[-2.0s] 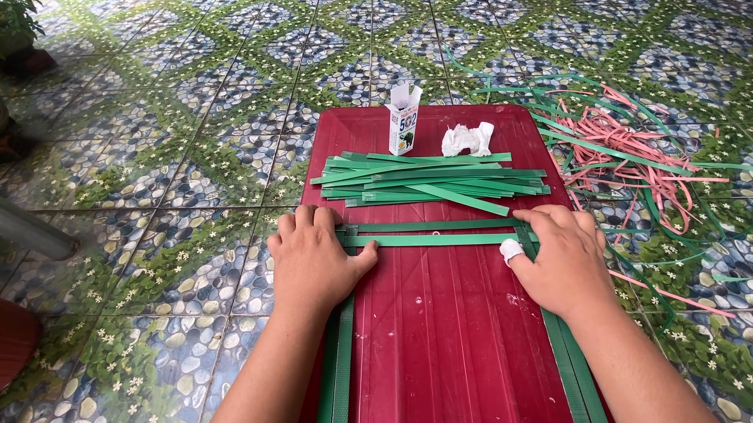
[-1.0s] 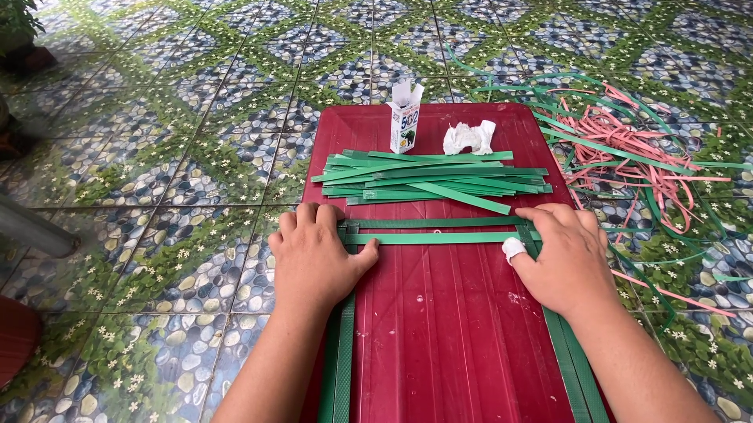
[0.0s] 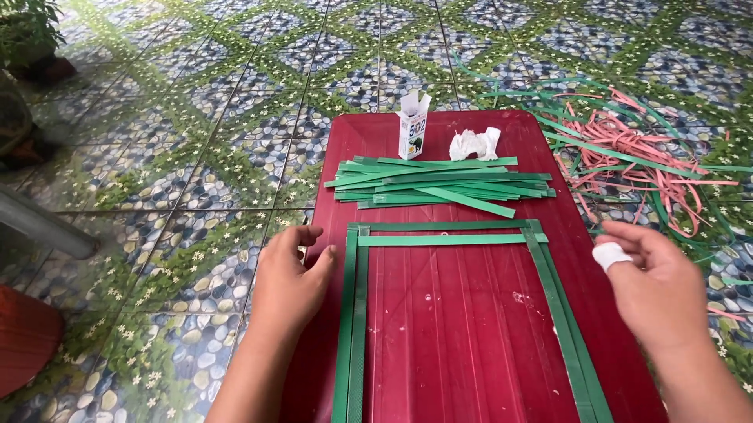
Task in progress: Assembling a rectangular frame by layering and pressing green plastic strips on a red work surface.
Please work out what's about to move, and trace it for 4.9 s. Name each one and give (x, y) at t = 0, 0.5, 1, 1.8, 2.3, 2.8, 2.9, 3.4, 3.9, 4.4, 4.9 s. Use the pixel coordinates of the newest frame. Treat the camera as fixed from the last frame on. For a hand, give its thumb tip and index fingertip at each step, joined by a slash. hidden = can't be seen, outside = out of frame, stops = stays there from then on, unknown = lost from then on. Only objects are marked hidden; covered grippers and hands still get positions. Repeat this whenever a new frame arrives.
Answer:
rectangular green strip frame: (459, 329) (459, 329) (459, 329) (459, 329) (459, 329) (453, 312) (455, 310) (460, 298) (458, 295) (453, 295) (465, 296)
left hand: (328, 251)/(319, 238) (323, 256)/(319, 247) (314, 261)/(310, 249) (329, 289)/(335, 300) (344, 293)/(347, 301) (337, 287)/(341, 292) (335, 284)/(339, 284) (298, 260)/(346, 255) (297, 258)/(349, 256) (301, 260)/(349, 259) (306, 262)/(351, 258)
right hand: (604, 251)/(602, 226) (602, 248)/(604, 222) (647, 251)/(638, 216) (610, 302)/(586, 293) (593, 291)/(589, 291) (591, 299)/(568, 291) (597, 295)/(575, 287) (695, 255)/(589, 256) (692, 263)/(586, 255) (668, 263)/(584, 261) (669, 264)/(586, 256)

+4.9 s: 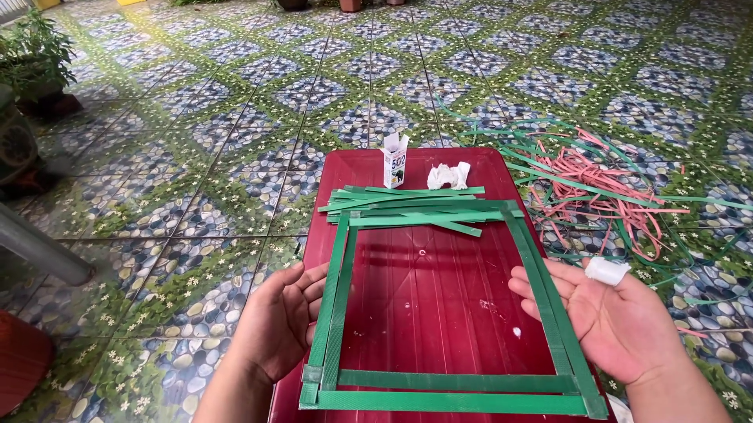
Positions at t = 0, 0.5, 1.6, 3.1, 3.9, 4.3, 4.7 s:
rectangular green strip frame: (438, 300) (444, 301) (442, 298) (442, 297) (457, 244) (444, 283) (442, 280)
left hand: (304, 267)/(341, 266) (309, 268)/(344, 265) (318, 273)/(347, 267) (338, 287)/(340, 274) (333, 277)/(337, 259) (321, 274)/(331, 258) (323, 271)/(325, 253)
right hand: (585, 263)/(531, 261) (586, 261)/(532, 257) (574, 268)/(534, 259) (550, 281)/(540, 265) (583, 263)/(578, 247) (589, 280)/(564, 254) (564, 273)/(558, 247)

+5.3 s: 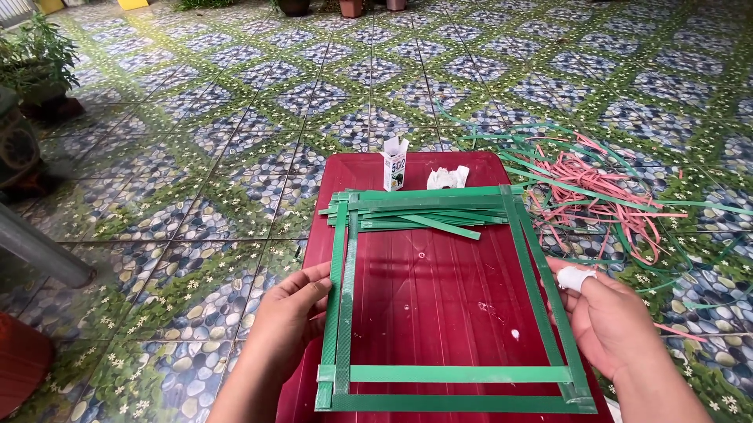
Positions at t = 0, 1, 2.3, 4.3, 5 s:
rectangular green strip frame: (441, 294) (455, 265) (441, 258) (437, 317) (437, 317)
left hand: (328, 283)/(336, 269) (292, 266)/(318, 266) (321, 274)/(321, 261) unknown
right hand: (567, 279)/(551, 260) (589, 272)/(572, 259) (560, 274)/(557, 259) (542, 281)/(532, 271) (565, 272)/(556, 263)

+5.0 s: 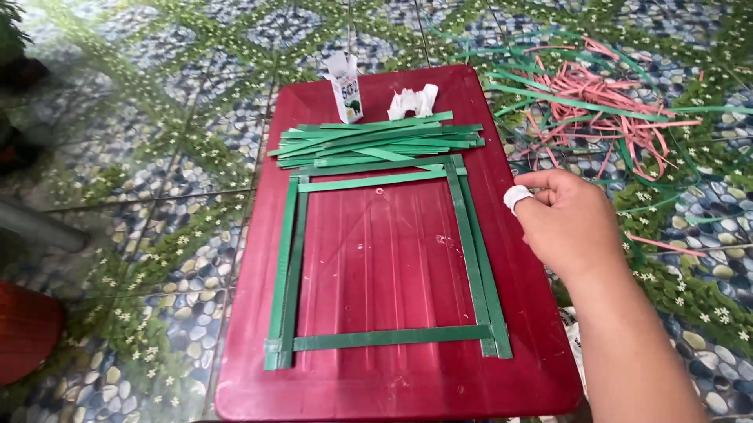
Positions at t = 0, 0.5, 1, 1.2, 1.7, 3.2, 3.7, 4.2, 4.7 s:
rectangular green strip frame: (382, 256) (382, 256) (376, 270) (392, 271) (375, 273) (350, 277) (345, 269) (352, 278) (363, 276)
green plastic strip: hidden hidden (277, 241) (302, 228) (274, 221) (258, 201) (240, 208) (253, 217) (272, 221)
green plastic strip: hidden hidden hidden hidden hidden (496, 175) (491, 209) stops
right hand: (517, 198)/(511, 188) (509, 221)/(507, 214) (473, 241)/(479, 221) (473, 238)/(485, 223) (468, 237)/(482, 223) (515, 232)/(511, 220) (502, 252)/(484, 250) (506, 253)/(486, 242) (507, 253)/(485, 239)

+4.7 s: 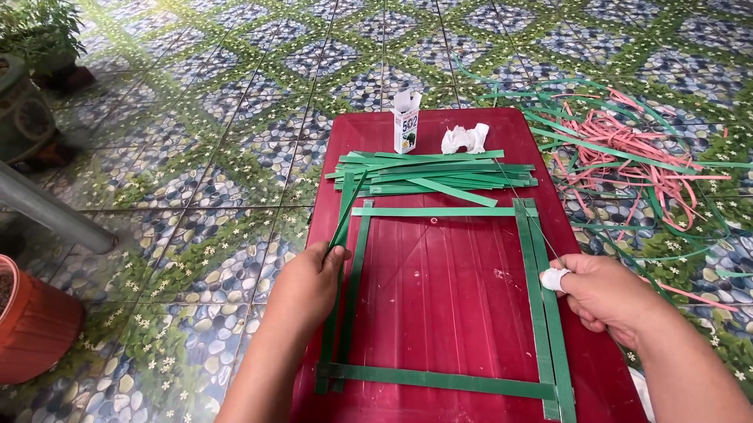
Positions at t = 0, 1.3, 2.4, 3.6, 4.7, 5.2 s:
rectangular green strip frame: (442, 296) (419, 312) stops
green plastic strip: (340, 235) (435, 274) (503, 311) (461, 296) (320, 236) (391, 277)
green plastic strip: (551, 247) (537, 239) (529, 240) (534, 254) (544, 255) (543, 232)
left hand: (337, 250)/(346, 259) (448, 306)/(432, 308) (513, 349)/(507, 344) (462, 315)/(455, 309) (322, 249)/(319, 272) (399, 268)/(402, 266)
right hand: (568, 287)/(541, 271) (553, 288)/(550, 292) (530, 295)/(525, 292) (535, 294)/(529, 292) (562, 288)/(558, 308) (546, 266)/(512, 257)

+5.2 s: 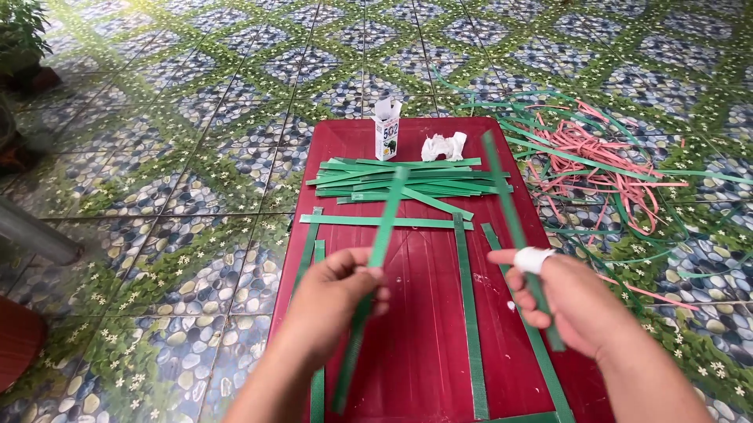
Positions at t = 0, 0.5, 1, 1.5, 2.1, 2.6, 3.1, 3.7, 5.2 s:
rectangular green strip frame: (394, 320) (394, 320) (394, 320) (386, 322) (380, 318) (383, 313) (384, 318) (406, 290) (416, 283)
green plastic strip: (372, 282) (469, 280) (539, 249) (529, 262) (524, 246) (524, 246) (524, 246) hidden hidden
green plastic strip: (518, 235) (477, 285) (534, 238) (518, 250) (513, 235) (513, 235) (513, 235) hidden hidden
left hand: (380, 273)/(383, 270) (429, 293)/(425, 299) (311, 319)/(306, 302) (301, 302)/(293, 301) (287, 288)/(286, 273) (286, 277)/(281, 269) (305, 279)/(291, 266) (308, 244)/(321, 242) (311, 241)/(321, 241)
right hand: (521, 268)/(490, 260) (475, 296)/(457, 295) (549, 278)/(548, 245) (532, 269)/(533, 250) (485, 299)/(494, 286) (482, 291)/(483, 267) (488, 293)/(483, 274) (514, 247)/(496, 257) (518, 241)/(490, 245)

